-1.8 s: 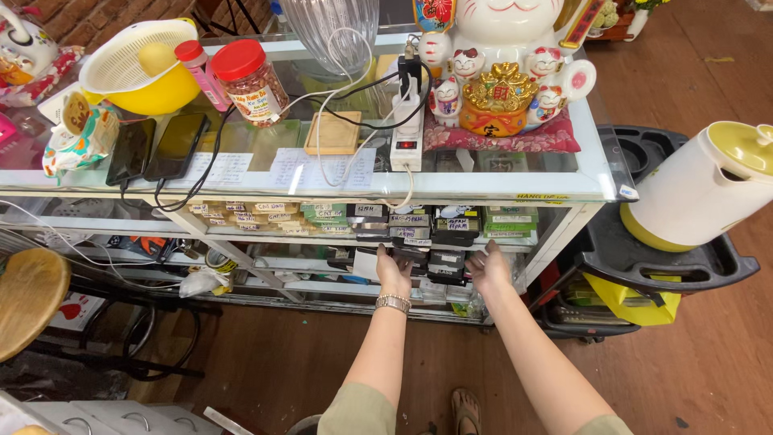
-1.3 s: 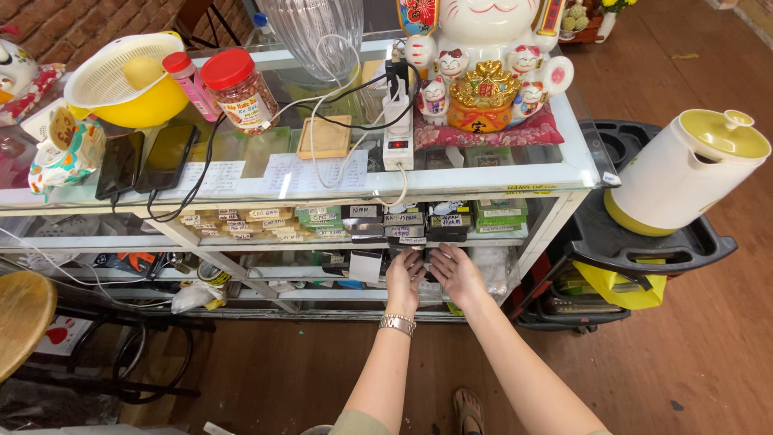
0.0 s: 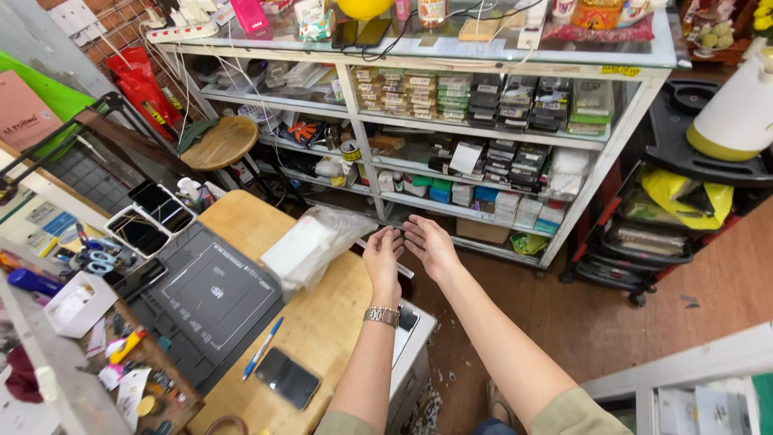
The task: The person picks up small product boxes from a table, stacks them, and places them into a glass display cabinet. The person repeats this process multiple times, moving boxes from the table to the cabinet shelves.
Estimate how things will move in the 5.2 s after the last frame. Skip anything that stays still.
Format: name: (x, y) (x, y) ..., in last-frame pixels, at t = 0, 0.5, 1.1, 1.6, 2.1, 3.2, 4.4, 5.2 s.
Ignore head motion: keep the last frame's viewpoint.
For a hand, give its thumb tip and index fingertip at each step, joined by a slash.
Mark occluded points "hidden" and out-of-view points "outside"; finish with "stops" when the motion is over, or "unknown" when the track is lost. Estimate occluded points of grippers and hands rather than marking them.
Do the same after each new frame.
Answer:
left hand: (388, 232)/(392, 228) (323, 293)/(326, 285) (181, 404)/(184, 388) outside outside outside outside outside
right hand: (421, 219)/(412, 218) (354, 276)/(346, 273) (222, 372)/(212, 368) outside outside outside outside outside

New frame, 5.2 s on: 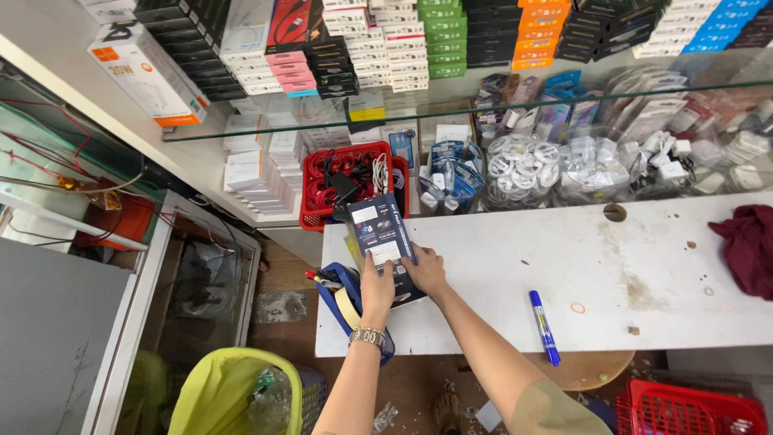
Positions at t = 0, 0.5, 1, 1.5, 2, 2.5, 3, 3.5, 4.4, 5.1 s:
blue marker pen: (543, 327) (536, 314) (431, 263) (420, 266) hidden hidden hidden hidden hidden hidden
left hand: (388, 261)/(368, 248) (475, 260)/(472, 254) (439, 264)/(439, 259) (548, 251)/(547, 248) (743, 308)/(724, 293) outside outside outside outside outside
right hand: (402, 257)/(411, 242) (516, 303)/(534, 284) (432, 278)/(433, 261) (582, 255)/(585, 248) (744, 314)/(747, 303) outside outside outside outside outside

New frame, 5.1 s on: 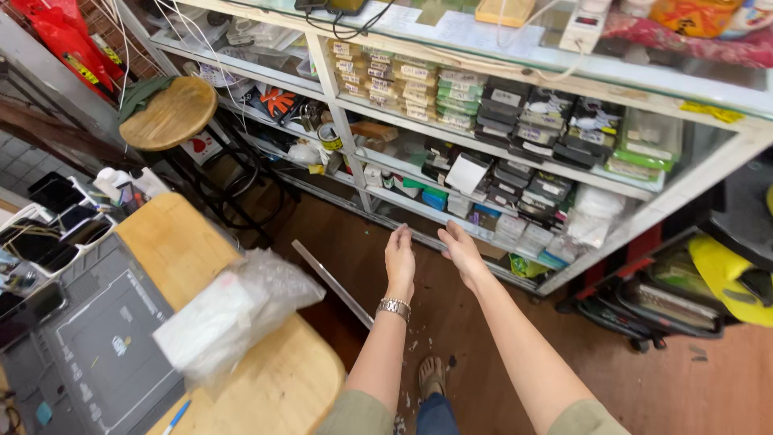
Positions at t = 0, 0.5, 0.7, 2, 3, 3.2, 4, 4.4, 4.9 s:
stack of red and black boxes: (440, 160) (440, 160) (440, 160) (428, 166) (415, 225) (422, 264) outside outside hidden
left hand: (406, 232)/(407, 225) (406, 184)/(407, 185) (411, 174)/(415, 176) (406, 168)/(417, 176) (390, 230)/(412, 237) (395, 250)/(418, 255) outside outside outside
right hand: (441, 233)/(450, 223) (436, 204)/(452, 198) (434, 201)/(447, 194) (442, 173)/(444, 183) (444, 238)/(437, 237) (455, 261)/(447, 256) outside outside outside

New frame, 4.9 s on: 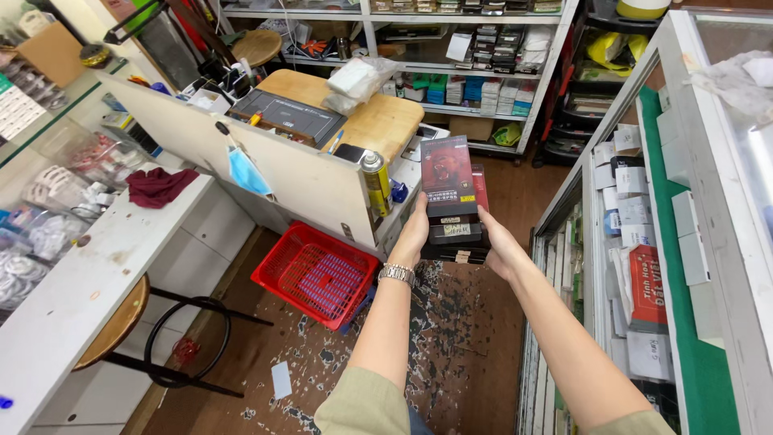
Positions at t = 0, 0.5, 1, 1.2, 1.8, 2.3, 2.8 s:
stack of red and black boxes: (453, 197) (384, 217) (353, 238) (350, 244) (191, 250) (98, 256) (49, 310)
left hand: (421, 194)/(432, 203) (348, 210)/(369, 215) (320, 231)/(343, 234) (319, 234)/(344, 239) (153, 261)/(189, 257) (64, 276)/(105, 275) (24, 335)/(59, 328)
right hand: (479, 206)/(461, 213) (407, 228)/(393, 232) (370, 252)/(364, 254) (365, 260)/(357, 260) (210, 251)/(211, 258) (114, 246)/(116, 259) (59, 289)/(83, 297)

